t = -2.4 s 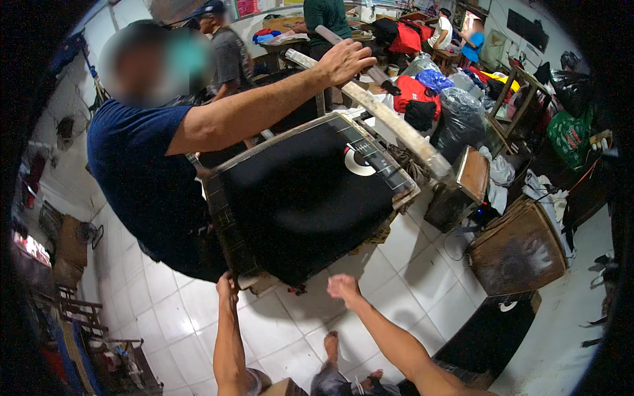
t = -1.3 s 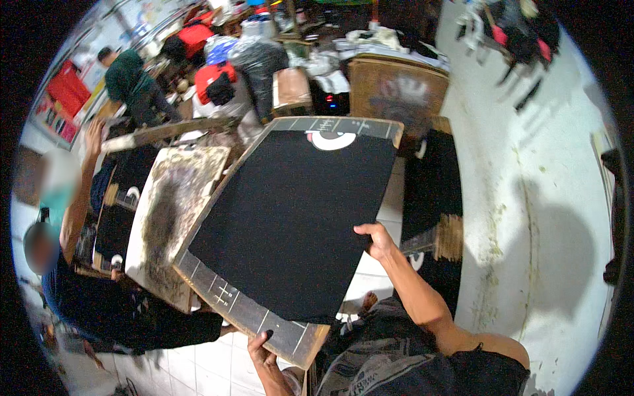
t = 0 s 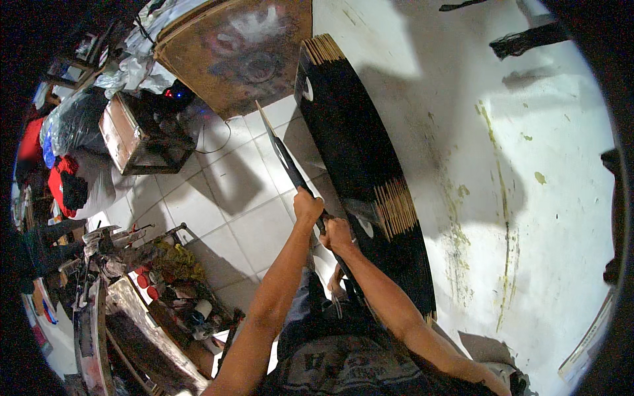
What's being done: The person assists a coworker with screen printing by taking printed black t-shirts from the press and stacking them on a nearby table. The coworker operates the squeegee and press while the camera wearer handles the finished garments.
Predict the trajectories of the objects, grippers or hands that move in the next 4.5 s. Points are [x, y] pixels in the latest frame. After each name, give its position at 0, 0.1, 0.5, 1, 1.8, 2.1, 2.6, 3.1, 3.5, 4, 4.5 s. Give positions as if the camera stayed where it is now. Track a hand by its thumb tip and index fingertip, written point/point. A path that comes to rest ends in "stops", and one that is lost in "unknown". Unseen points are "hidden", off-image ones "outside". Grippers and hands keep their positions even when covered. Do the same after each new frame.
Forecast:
black printed t-shirt on board: [309, 198] [309, 199] [314, 207] [351, 259] [374, 263] [377, 264] [379, 264] [386, 269] [383, 277] [370, 235] [370, 235]
left hand: [316, 199]/[301, 190] [315, 201]/[307, 194] [324, 211]/[317, 208] [363, 269]/[357, 261] [388, 272]/[380, 257] [373, 280]/[361, 266] [361, 282]/[353, 268] [344, 292]/[338, 292] [301, 291]/[298, 286] [285, 299]/[280, 296] [321, 329]/[318, 324]
right hand: [323, 229]/[327, 228] [322, 227]/[325, 226] [335, 237]/[337, 231] [366, 289]/[369, 283] [383, 289]/[386, 287] [385, 286]/[389, 283] [389, 287]/[394, 281] [399, 286]/[403, 284] [383, 301]/[388, 299] [373, 272]/[379, 271] [351, 249]/[354, 244]

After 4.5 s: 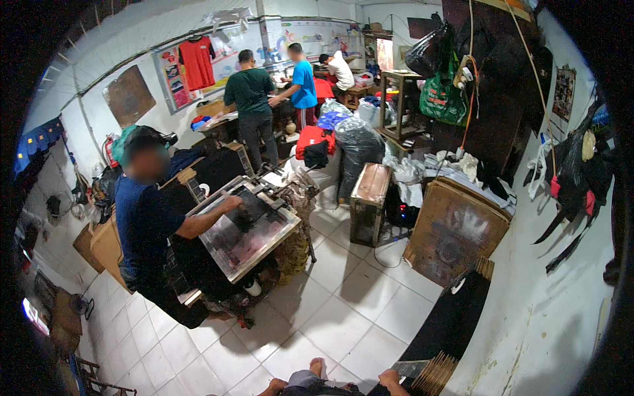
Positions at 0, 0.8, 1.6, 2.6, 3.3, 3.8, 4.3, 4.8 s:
black printed t-shirt on board: [208, 267] [208, 267] [208, 267] [208, 267] [219, 244] [214, 237] [257, 272] [341, 289]
left hand: [284, 389]/[287, 386] [286, 385]/[286, 385] [284, 388]/[280, 390] [281, 390]/[279, 389] [183, 298]/[183, 301] [171, 287]/[175, 287] [203, 340]/[198, 329] [269, 350]/[272, 342]
right hand: [378, 379]/[382, 379] [364, 369]/[366, 370] [360, 381]/[363, 384] [358, 375]/[358, 376] [232, 289]/[234, 287] [229, 250]/[229, 249] [296, 291]/[297, 285] [390, 298]/[391, 291]

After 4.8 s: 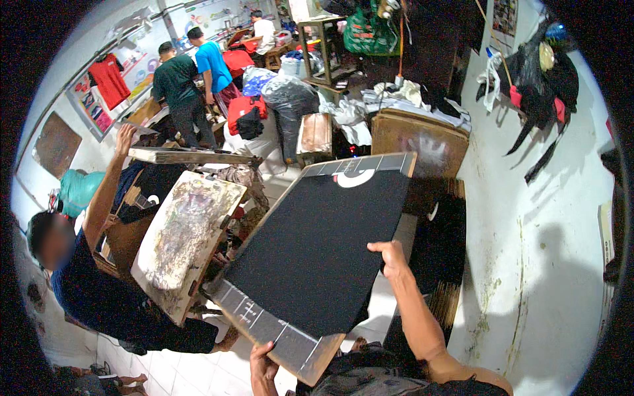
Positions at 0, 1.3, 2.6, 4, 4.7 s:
black printed t-shirt on board: [317, 252] [417, 251] [429, 244] [428, 253] [425, 254]
left hand: [271, 344]/[270, 334] [437, 233]/[429, 224] [355, 262]/[349, 256] [361, 263]/[360, 257] [450, 306]/[445, 308]
right hand: [371, 247]/[369, 239] [435, 259]/[431, 260] [434, 245]/[438, 246] [433, 265]/[439, 266] [402, 287]/[406, 284]

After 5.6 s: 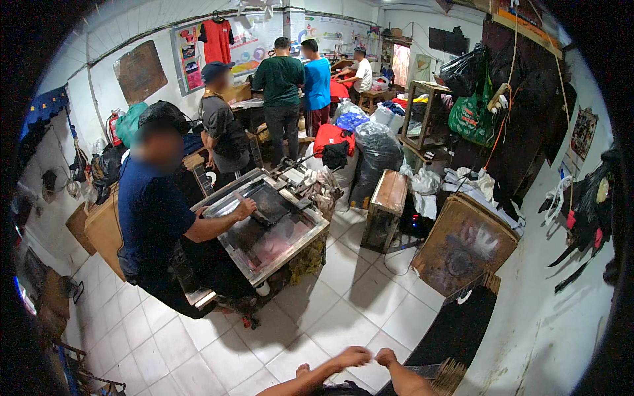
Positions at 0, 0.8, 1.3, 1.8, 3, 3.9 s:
black printed t-shirt on board: [208, 269] [208, 269] [208, 269] [208, 269] [256, 268] [400, 327]
left hand: [373, 355]/[373, 358] [289, 381]/[287, 381] [287, 388]/[286, 387] [255, 369]/[257, 368] [196, 311]/[200, 308] [318, 367]/[307, 353]
right hand: [376, 359]/[377, 359] [371, 379]/[373, 380] [370, 374]/[369, 374] [350, 372]/[352, 371] [283, 280]/[283, 274] [425, 341]/[428, 342]

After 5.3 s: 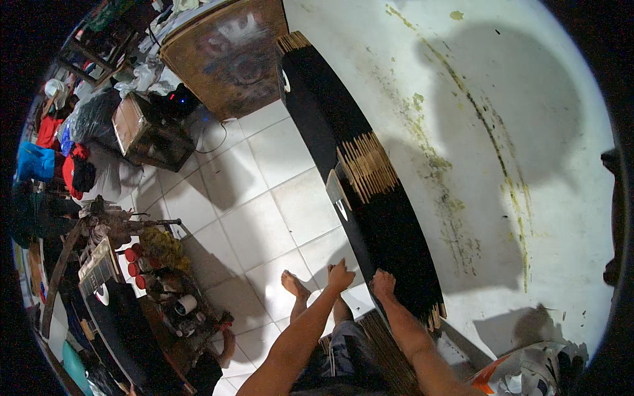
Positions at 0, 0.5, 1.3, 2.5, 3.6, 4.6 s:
black printed t-shirt on board: [365, 252] [367, 253] [369, 252] [350, 206] stops
left hand: [351, 273]/[344, 257] [319, 302]/[313, 293] [303, 309]/[298, 300] [256, 319]/[256, 321] [266, 296]/[275, 301] [279, 309]/[279, 310]
right hand: [374, 278]/[379, 275] [382, 277]/[386, 275] [386, 269]/[394, 268] [327, 244]/[328, 242] [320, 226]/[321, 223] [299, 237]/[301, 238]

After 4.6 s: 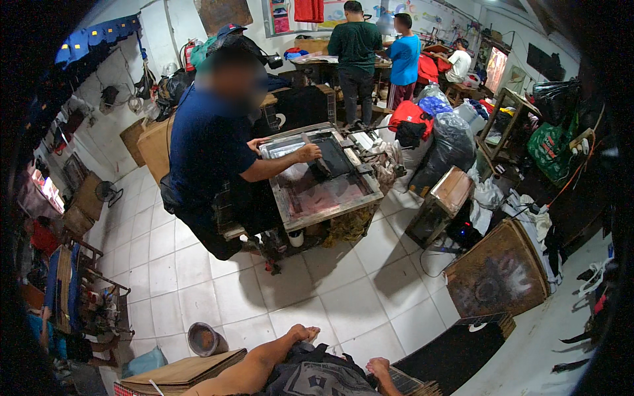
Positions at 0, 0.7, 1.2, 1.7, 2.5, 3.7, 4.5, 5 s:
black printed t-shirt on board: [253, 203] [279, 180] [278, 187] [277, 175] [341, 273] [445, 336] [459, 341] [461, 341]
left hand: [306, 338]/[302, 336] [258, 228]/[256, 221] [253, 258]/[260, 257] [218, 224]/[217, 222] [262, 308]/[270, 292] [452, 346]/[453, 335] [395, 342]/[400, 332] [373, 330]/[372, 320]
right hand: [371, 360]/[370, 361] [354, 334]/[353, 336] [305, 271]/[305, 271] [286, 204]/[285, 206] [395, 316]/[393, 311] [433, 356]/[432, 361] [457, 354]/[459, 357] [454, 355]/[456, 358]

